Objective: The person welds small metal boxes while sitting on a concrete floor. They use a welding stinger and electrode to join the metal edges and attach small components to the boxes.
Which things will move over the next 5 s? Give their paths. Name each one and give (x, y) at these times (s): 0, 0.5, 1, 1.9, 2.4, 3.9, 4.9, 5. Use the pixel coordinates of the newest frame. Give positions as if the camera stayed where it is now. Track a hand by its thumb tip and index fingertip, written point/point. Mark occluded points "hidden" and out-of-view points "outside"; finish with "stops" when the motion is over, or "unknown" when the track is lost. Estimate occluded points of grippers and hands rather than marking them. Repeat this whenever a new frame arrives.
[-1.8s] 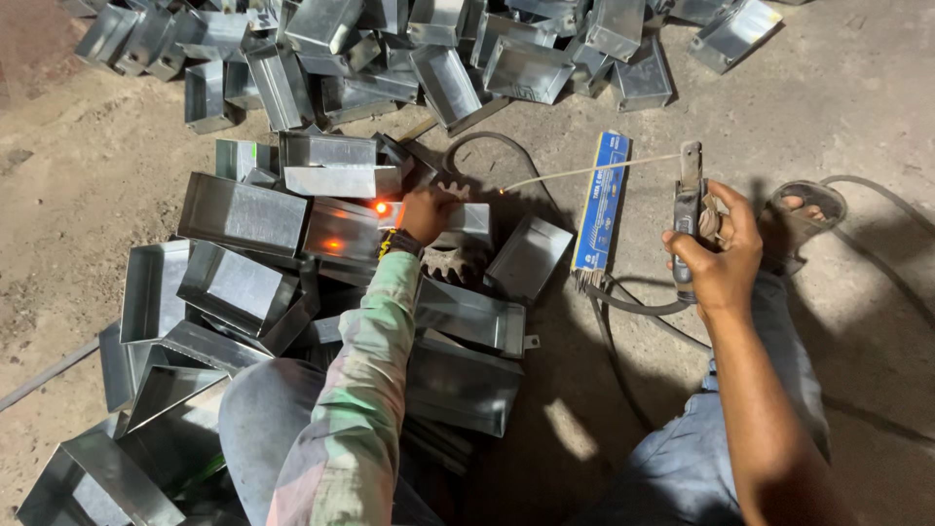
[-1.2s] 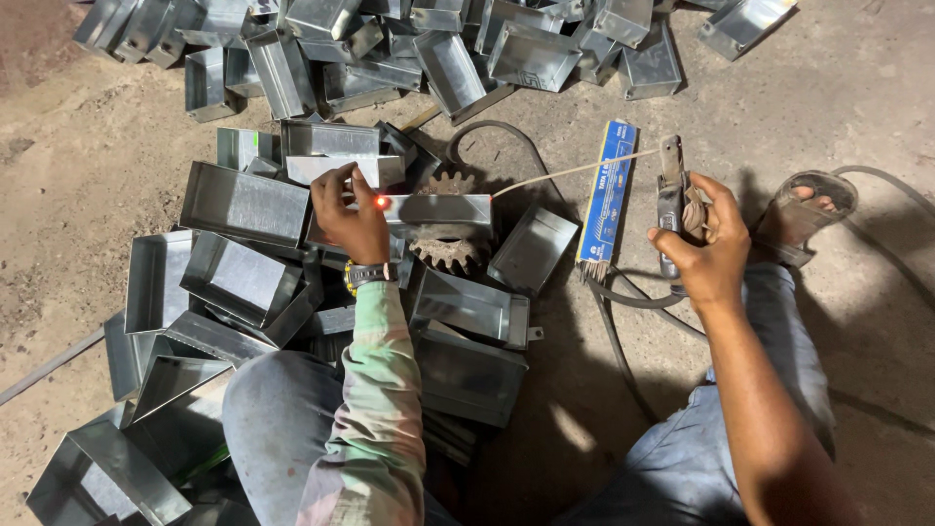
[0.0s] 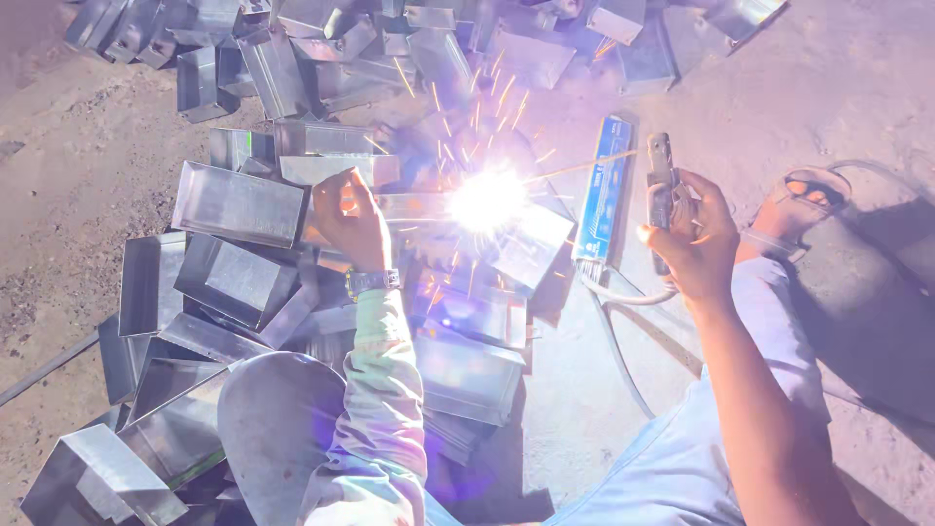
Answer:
small galvanized metal box: (431, 209) (431, 209) (434, 206) (431, 210) (431, 210) (435, 238) (431, 197) (431, 197)
left hand: (356, 177)/(353, 170) (376, 176)/(374, 166) (439, 219)/(428, 183) (360, 188)/(348, 144) (357, 188)/(351, 145) (462, 237)/(461, 224) (366, 227)/(352, 232) (354, 238)/(339, 241)

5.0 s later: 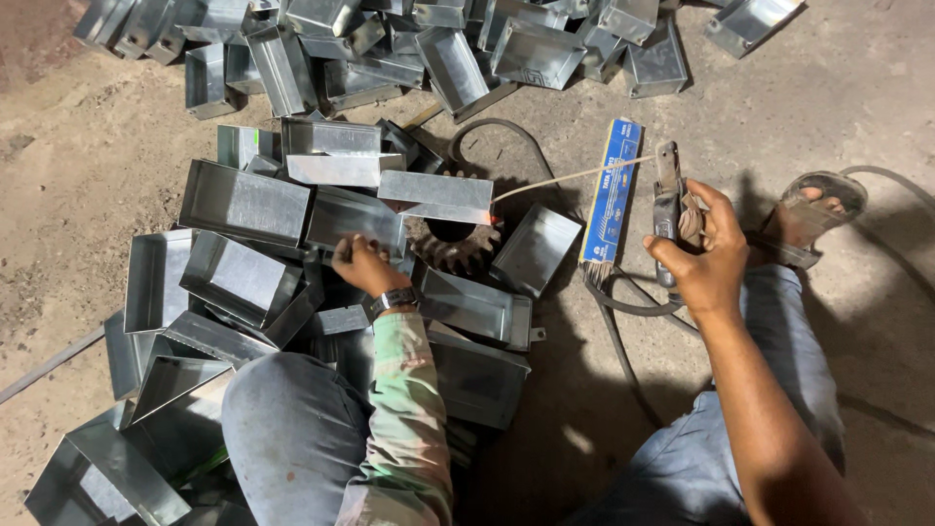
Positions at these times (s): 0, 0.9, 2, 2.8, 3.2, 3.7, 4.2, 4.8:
welding stinger with electrode: (668, 212) (675, 242) (672, 218) (656, 213) (654, 214) (705, 208) (696, 211) (670, 219)
small galvanized metal box: (435, 197) (435, 197) (435, 197) (435, 197) (435, 197) (437, 200) (458, 217) (441, 209)
left hand: (360, 238)/(346, 241) (381, 225)/(371, 223) (367, 237)/(361, 243) (354, 245)/(340, 248) (363, 243)/(347, 247) (407, 201)/(411, 205) (452, 184)/(453, 180) (387, 173)/(385, 167)
right hand: (652, 239)/(684, 185) (670, 231)/(673, 223) (652, 254)/(695, 193) (641, 252)/(679, 189) (638, 252)/(675, 189) (674, 225)/(729, 184) (670, 232)/(719, 184) (650, 245)/(690, 195)

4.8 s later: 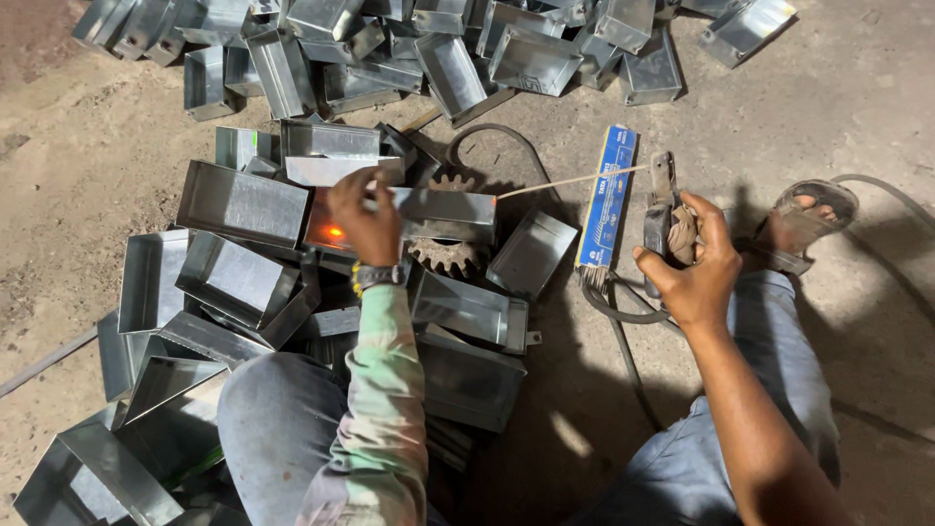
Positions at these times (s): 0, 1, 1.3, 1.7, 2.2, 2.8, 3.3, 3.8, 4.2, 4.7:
welding stinger with electrode: (662, 221) (653, 215) (652, 217) (666, 209) (655, 213) (678, 205) (774, 285) (779, 243) (765, 222) (731, 224)
small galvanized metal box: (441, 213) (441, 213) (441, 213) (441, 213) (441, 213) (435, 211) (472, 122) hidden hidden hidden
left hand: (381, 175)/(379, 170) (345, 185)/(341, 180) (350, 185)/(347, 182) (352, 182)/(355, 182) (357, 181)/(358, 178) (436, 209)/(416, 189) (444, 74)/(475, 49) (399, 164)/(392, 158) (457, 312)/(414, 319) (490, 347)/(473, 359)
right hand: (642, 246)/(681, 196) (640, 252)/(669, 195) (631, 249)/(668, 194) (641, 244)/(688, 194) (635, 240)/(676, 189) (654, 230)/(702, 184) (757, 294)/(803, 259) (788, 216)/(770, 221) (757, 222)/(752, 212) (710, 240)/(724, 220)

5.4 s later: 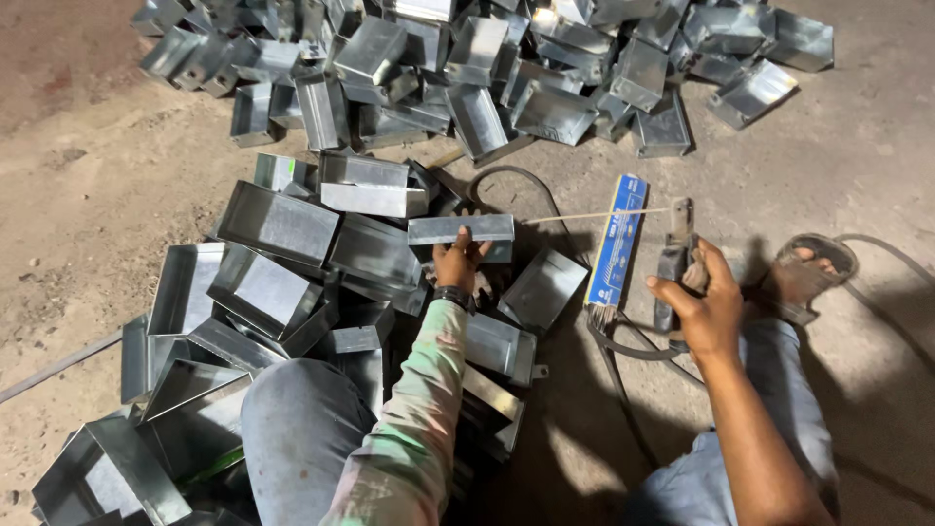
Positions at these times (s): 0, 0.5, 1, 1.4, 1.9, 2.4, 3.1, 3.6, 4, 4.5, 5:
welding stinger with electrode: (675, 262) (664, 263) (677, 255) (666, 258) (661, 258) (659, 257) (656, 258) (680, 253) (675, 256) (676, 262) (663, 267)
left hand: (464, 228)/(458, 221) (400, 300)/(390, 305) (390, 299)/(379, 300) (392, 295)/(381, 295) (394, 295)/(382, 295) (395, 296)/(387, 296) (403, 296)/(391, 298) (425, 261)/(425, 263) (430, 248)/(428, 253) (439, 224)/(433, 224) (420, 234)/(414, 242)
right hand: (654, 279)/(686, 242) (641, 283)/(669, 243) (652, 279)/(676, 232) (645, 278)/(675, 234) (641, 278)/(671, 234) (644, 282)/(665, 237) (636, 281)/(660, 238) (657, 272)/(682, 232) (654, 274)/(681, 235) (655, 287)/(682, 240) (644, 294)/(676, 243)

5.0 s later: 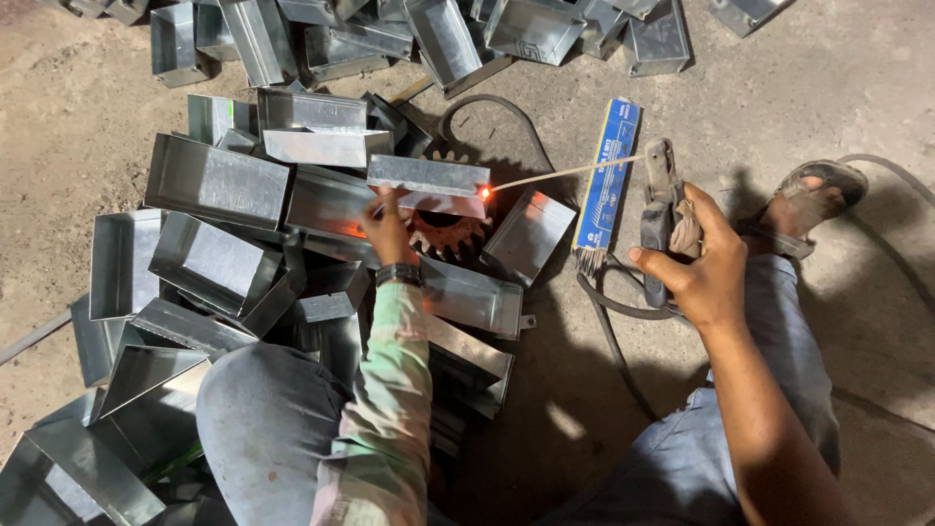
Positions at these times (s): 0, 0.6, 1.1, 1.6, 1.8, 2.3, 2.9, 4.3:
welding stinger with electrode: (659, 218) (653, 219) (663, 215) (649, 217) (647, 217) (652, 213) (611, 237) (630, 216)
left hand: (387, 189)/(382, 198) (353, 233)/(343, 235) (352, 236)/(341, 238) (354, 233)/(341, 235) (353, 235)/(341, 235) (354, 235)/(342, 236) (392, 213)/(394, 218) (363, 230)/(357, 227)
right hand: (637, 250)/(673, 189) (632, 251)/(674, 185) (640, 246)/(679, 184) (629, 247)/(666, 185) (630, 248)/(666, 185) (636, 241)/(664, 194) (604, 281)/(641, 203) (604, 258)/(646, 184)

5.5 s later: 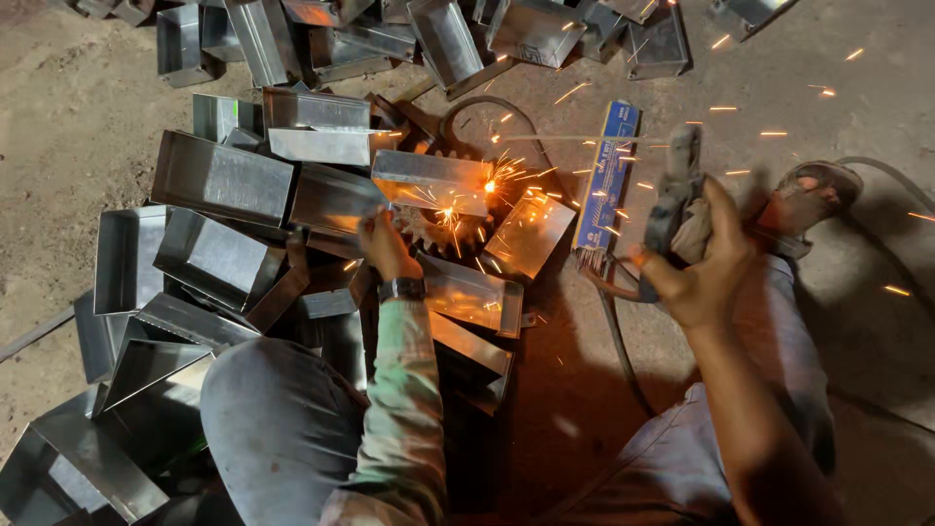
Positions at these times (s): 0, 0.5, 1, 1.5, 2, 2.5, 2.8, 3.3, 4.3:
welding stinger with electrode: (672, 207) (677, 207) (659, 217) (635, 216) (633, 211) (660, 205) (664, 206) (648, 221) (635, 224)
small galvanized metal box: (431, 183) (440, 192) (439, 199) (430, 199) (430, 199) (439, 196) (437, 198) (435, 235) (426, 190)
left hand: (384, 207)/(378, 211) (431, 166)/(424, 160) (447, 181)/(445, 171) (364, 174)/(362, 166) (370, 181)/(366, 168) (433, 185)/(417, 163) (434, 215)/(434, 179) (451, 213)/(449, 230) (360, 224)/(343, 233)
right hand: (634, 244)/(696, 180) (646, 237)/(709, 184) (630, 246)/(689, 185) (609, 246)/(662, 187) (611, 246)/(656, 183) (631, 235)/(695, 176) (631, 233)/(692, 178) (622, 248)/(676, 190) (612, 254)/(661, 197)

